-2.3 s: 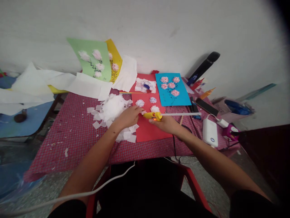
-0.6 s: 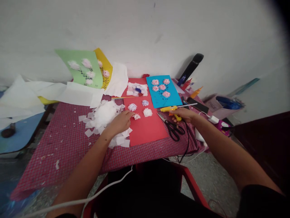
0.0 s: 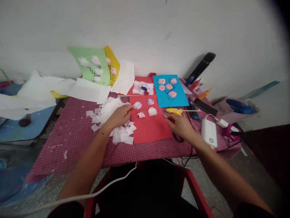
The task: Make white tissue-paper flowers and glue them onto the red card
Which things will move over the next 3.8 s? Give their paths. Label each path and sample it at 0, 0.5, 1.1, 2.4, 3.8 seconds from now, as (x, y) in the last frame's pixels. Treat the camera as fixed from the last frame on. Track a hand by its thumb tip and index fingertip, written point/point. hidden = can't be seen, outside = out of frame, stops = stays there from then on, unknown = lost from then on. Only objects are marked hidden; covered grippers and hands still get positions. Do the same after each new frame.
thin wooden stick: (185, 121) (185, 121) (185, 121) hidden (147, 108)
left hand: (130, 112)/(134, 110) (131, 119)/(131, 119) (132, 122)/(130, 124) (134, 119)/(134, 120) (134, 118)/(137, 118)
right hand: (167, 120)/(167, 122) (140, 124)/(141, 124) (170, 130)/(170, 133) (193, 124)/(194, 125) (146, 108)/(143, 113)

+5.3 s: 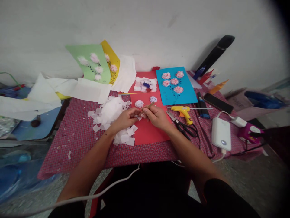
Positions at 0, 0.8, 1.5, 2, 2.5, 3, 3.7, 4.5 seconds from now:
thin wooden stick: (147, 108) (142, 106) (150, 107) (147, 111) (150, 107) (138, 103) (134, 106) (136, 109)
small white tissue square: (140, 116) (138, 111) (134, 109) (131, 105) (136, 110) (136, 112) hidden hidden
left hand: (138, 119)/(142, 115) (137, 116)/(141, 111) (136, 112)/(134, 103) (133, 106)/(130, 105) (138, 111)/(137, 107) (136, 114)/(137, 115) (139, 115)/(137, 118) (133, 115)/(135, 116)
right hand: (144, 109)/(144, 116) (138, 107)/(141, 113) (145, 105)/(143, 111) (144, 113)/(139, 111) (146, 108)/(142, 112) (135, 106)/(137, 111) (132, 108)/(136, 113) (134, 109)/(138, 114)

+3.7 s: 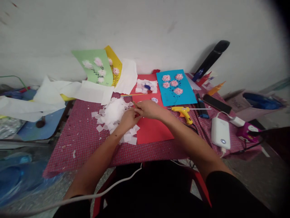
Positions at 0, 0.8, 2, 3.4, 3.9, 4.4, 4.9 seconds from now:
thin wooden stick: (136, 106) (138, 109) (138, 108) (147, 102) (146, 105) (143, 108) (141, 108)
left hand: (140, 116)/(139, 118) (136, 115)/(137, 116) (135, 121)/(133, 122) (136, 116)/(136, 119) (139, 115)/(138, 118) stops
right hand: (134, 108)/(138, 113) (137, 109)/(140, 114) (137, 109)/(139, 113) (145, 104)/(147, 109) (143, 106)/(145, 112) (141, 109)/(142, 113) (140, 111)/(141, 112)

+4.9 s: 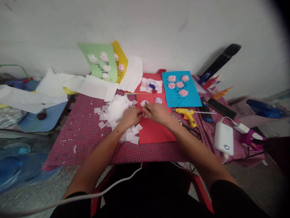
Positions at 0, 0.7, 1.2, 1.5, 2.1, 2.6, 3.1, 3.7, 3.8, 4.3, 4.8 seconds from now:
thin wooden stick: (145, 107) (158, 106) (161, 111) (162, 116) (163, 123) (163, 122) (162, 124) (160, 116) (160, 114) (165, 113) (166, 115)
small white tissue square: hidden hidden (140, 127) (140, 126) (148, 122) (151, 119) stops
left hand: (142, 114)/(141, 116) (140, 116)/(142, 113) (137, 125)/(137, 124) (138, 124)/(137, 125) (146, 119)/(146, 122) (148, 117)/(149, 118) (145, 116)/(147, 114) (145, 121)/(147, 117) (148, 122)/(148, 118) (149, 118)/(147, 119) (143, 118)/(144, 118)
right hand: (144, 110)/(145, 112) (154, 108)/(152, 109) (156, 112)/(155, 117) (157, 117)/(156, 121) (158, 123)/(154, 123) (157, 122)/(153, 120) (156, 122)/(152, 121) (156, 117)/(153, 119) (156, 115)/(154, 117) (160, 113)/(158, 115) (161, 116)/(160, 118)

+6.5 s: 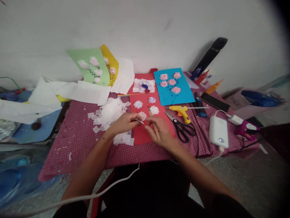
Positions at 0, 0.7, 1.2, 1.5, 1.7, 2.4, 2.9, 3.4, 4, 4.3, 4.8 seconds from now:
thin wooden stick: (155, 125) (155, 121) (150, 130) (156, 130) (156, 131) (158, 124) (159, 125) (152, 132) (159, 121) (157, 118) (154, 116)
small white tissue square: (140, 121) (145, 120) (140, 120) (139, 120) (140, 122) (142, 124) (143, 125) hidden hidden hidden (144, 116)
left hand: (139, 122)/(142, 122) (134, 126)/(136, 123) (142, 121)/(142, 122) (141, 120)/(141, 120) (141, 120)/(142, 121) (143, 127)/(145, 126) (143, 127)/(145, 128) (140, 127)/(141, 129) (148, 119)/(148, 119) (145, 118)/(146, 117) (144, 119)/(145, 116)
right hand: (147, 126)/(146, 122) (148, 121)/(149, 120) (146, 127)/(141, 125) (153, 128)/(147, 123) (150, 128)/(145, 125) (155, 121)/(150, 123) (153, 122)/(150, 124) (144, 132)/(140, 131) (152, 119)/(150, 121) (150, 116)/(149, 121) (147, 115)/(146, 118)

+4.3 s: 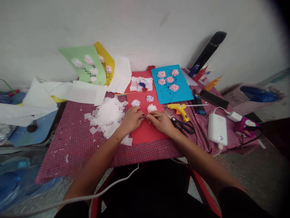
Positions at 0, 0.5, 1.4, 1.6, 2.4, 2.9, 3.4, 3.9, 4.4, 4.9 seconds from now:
thin wooden stick: (155, 117) (152, 115) (150, 110) (151, 110) (154, 109) (154, 110) (154, 110) (154, 110) (153, 112) (155, 110)
left hand: (143, 118)/(143, 117) (141, 118)/(143, 116) (141, 118)/(143, 115) (141, 118)/(142, 115) (141, 120)/(141, 118) (140, 118)/(140, 118) (140, 117)/(140, 118) (142, 117)/(144, 110) (142, 116)/(144, 113) (141, 116)/(143, 116)
right hand: (148, 115)/(147, 120) (144, 114)/(144, 117) (145, 110)/(147, 116) (146, 110)/(148, 116) (148, 107)/(150, 114) (147, 109)/(149, 115) (147, 108)/(148, 115) (148, 108)/(148, 114) (146, 111)/(147, 116) (148, 108)/(149, 114)

